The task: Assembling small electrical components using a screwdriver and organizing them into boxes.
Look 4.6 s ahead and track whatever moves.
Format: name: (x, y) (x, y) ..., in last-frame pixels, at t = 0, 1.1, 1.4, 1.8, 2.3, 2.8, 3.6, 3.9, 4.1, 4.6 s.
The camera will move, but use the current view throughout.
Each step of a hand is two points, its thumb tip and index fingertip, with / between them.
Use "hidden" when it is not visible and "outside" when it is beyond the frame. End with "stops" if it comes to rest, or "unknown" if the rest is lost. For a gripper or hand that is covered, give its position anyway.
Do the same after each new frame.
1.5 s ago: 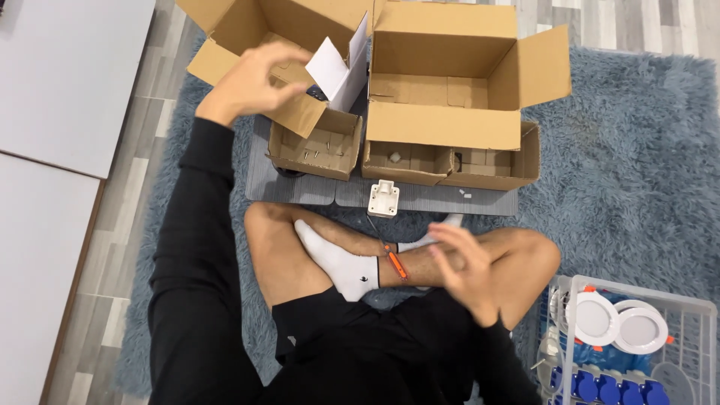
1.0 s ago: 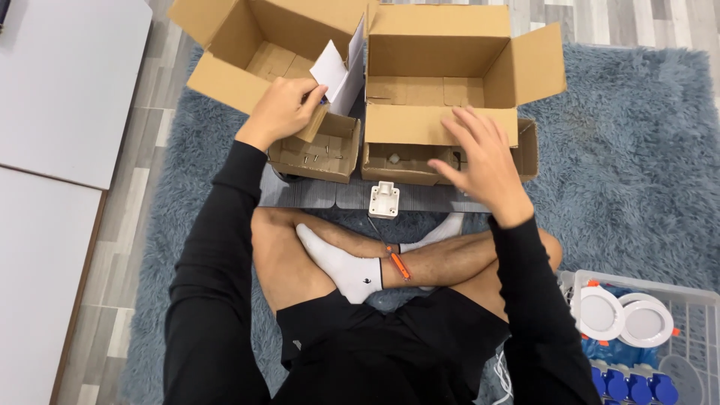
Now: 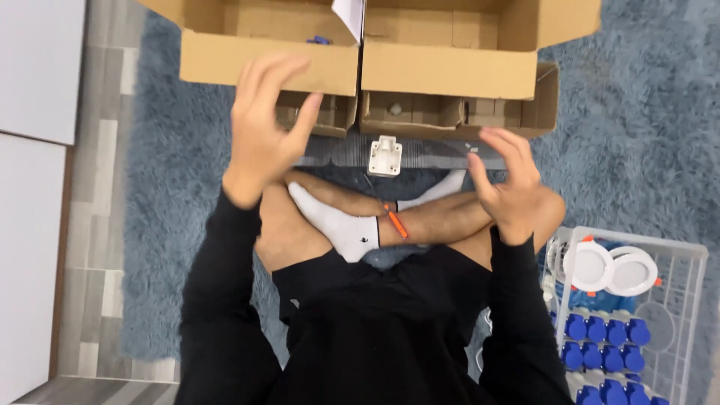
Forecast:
left hand: (320, 92)/(310, 59) (399, 184)/(376, 143) (399, 185)/(373, 137) (400, 182)/(383, 145) (398, 182)/(384, 149) (389, 179)/(382, 145) stops
right hand: (469, 153)/(480, 134) (428, 178)/(435, 162) (427, 175)/(427, 165) (433, 171)/(430, 169) (396, 158)/(391, 156) (385, 151)/(380, 149) stops

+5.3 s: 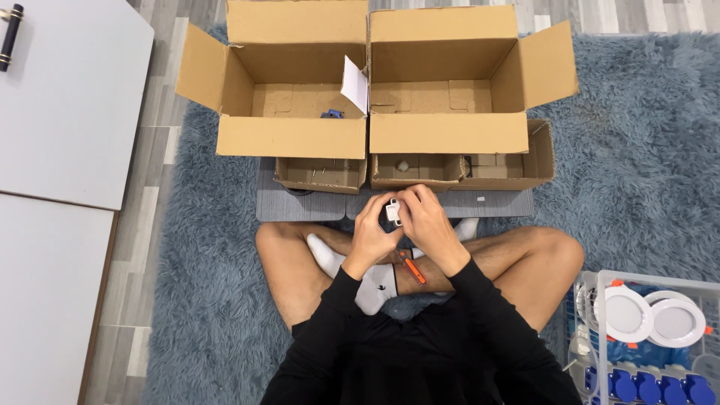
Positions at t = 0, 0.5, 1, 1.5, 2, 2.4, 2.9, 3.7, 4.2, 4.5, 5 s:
white plastic socket housing: (396, 211) (396, 211) (397, 211) (404, 209) (400, 211) (406, 215) (413, 215) (402, 225) (395, 239) (408, 246) (405, 250)
left hand: (407, 226)/(399, 194) (407, 225)/(399, 194) (407, 226)/(399, 194) (412, 227)/(400, 195) (414, 231)/(396, 198) (412, 232)/(403, 195) (411, 230)/(409, 199) (408, 243)/(387, 209) (387, 244)/(392, 226) (410, 269)/(411, 256) (393, 258)/(395, 228)
right hand: (400, 201)/(394, 201) (400, 200)/(394, 200) (406, 202)/(399, 202) (418, 220)/(411, 219) (435, 216)/(430, 215) (443, 215)/(439, 212) (439, 214)/(435, 209) (432, 211)/(425, 207) (427, 220)/(420, 216) (418, 253)/(416, 222) (410, 272)/(410, 244)

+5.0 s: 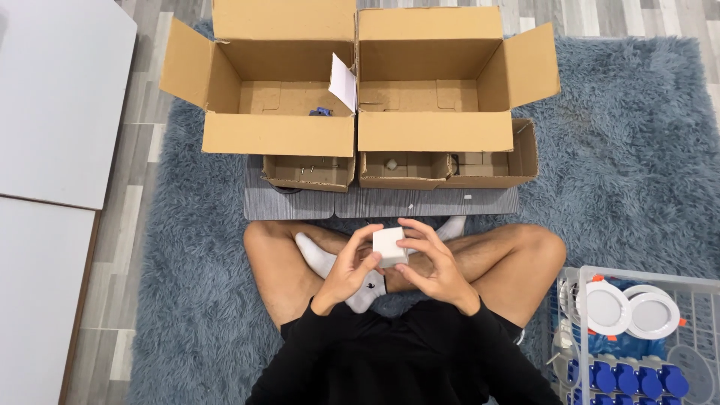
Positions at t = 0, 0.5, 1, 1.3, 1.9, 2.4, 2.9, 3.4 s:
left hand: (379, 254)/(381, 224) (385, 260)/(384, 224) (385, 263)/(380, 226) (375, 254)/(385, 234) (390, 271)/(381, 228) (384, 266)/(382, 230) (391, 274)/(378, 226) (388, 271)/(382, 235)
right hand: (396, 267)/(396, 240) (401, 260)/(401, 230) (398, 266)/(401, 229) (394, 276)/(391, 244) (399, 265)/(397, 231) (395, 271)/(395, 234) (402, 260)/(401, 226) (405, 259)/(398, 226)

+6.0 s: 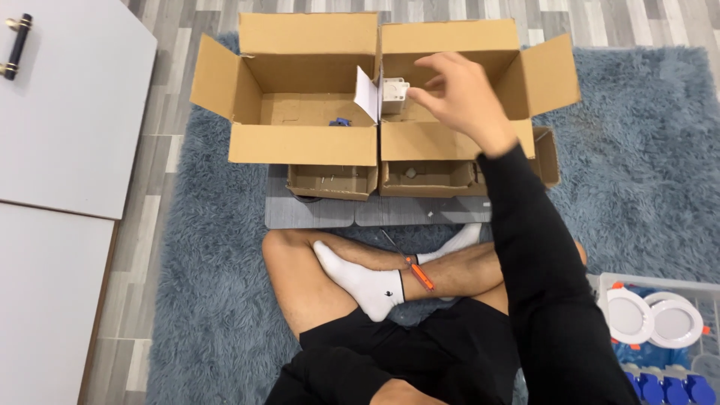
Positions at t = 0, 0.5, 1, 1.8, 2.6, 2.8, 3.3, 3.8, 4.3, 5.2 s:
white socket with blue cap: hidden hidden hidden hidden outside outside (460, 250) (392, 223) stops
right hand: (415, 93)/(422, 64) (495, 260)/(496, 242) (502, 360)/(517, 364) (549, 360)/(556, 354) outside outside (456, 268)/(479, 245) (390, 236)/(394, 210) stops

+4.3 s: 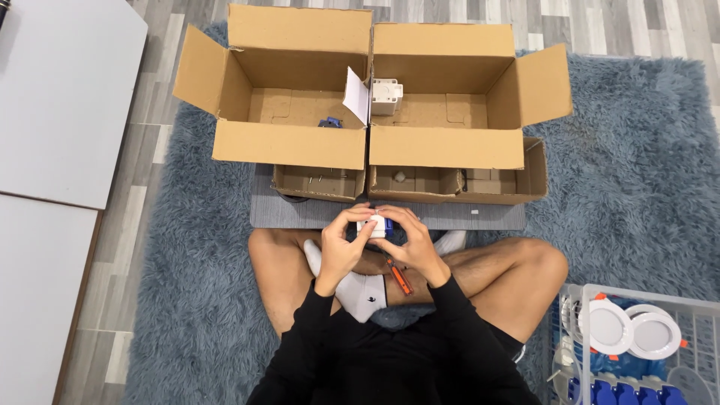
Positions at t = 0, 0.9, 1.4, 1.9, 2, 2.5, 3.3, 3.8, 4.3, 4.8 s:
left hand: (376, 222)/(371, 219) (380, 221)/(360, 225) (373, 225)/(366, 217) (372, 226)/(374, 214) (370, 226)/(375, 215) (378, 221)/(371, 212) (373, 223)/(378, 213) (399, 210)/(390, 209) (400, 217)/(402, 208) (387, 231)/(384, 214)
right hand: (371, 238)/(377, 212) (371, 238)/(377, 212) (372, 238)/(377, 212) (372, 238)/(377, 211) (372, 237)/(378, 211) (373, 236)/(378, 211) (373, 236)/(378, 210) (371, 233)/(381, 212) (373, 236)/(382, 213) (388, 282)/(394, 259)

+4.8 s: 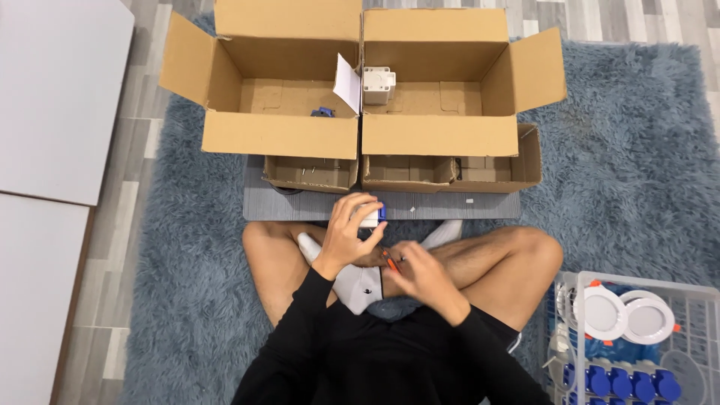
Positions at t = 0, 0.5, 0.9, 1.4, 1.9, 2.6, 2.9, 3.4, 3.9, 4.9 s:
orange-handled screwdriver: (389, 260) (397, 253) (407, 240) (467, 240) (462, 235) stops
right hand: (387, 273)/(392, 250) (408, 274)/(398, 262) (412, 246)/(411, 240) (504, 247)/(500, 241) (497, 239)/(494, 231) (490, 234)/(484, 231) (480, 244)/(481, 235) (480, 241)/(480, 232) (481, 237)/(479, 226) (484, 232)/(477, 225)

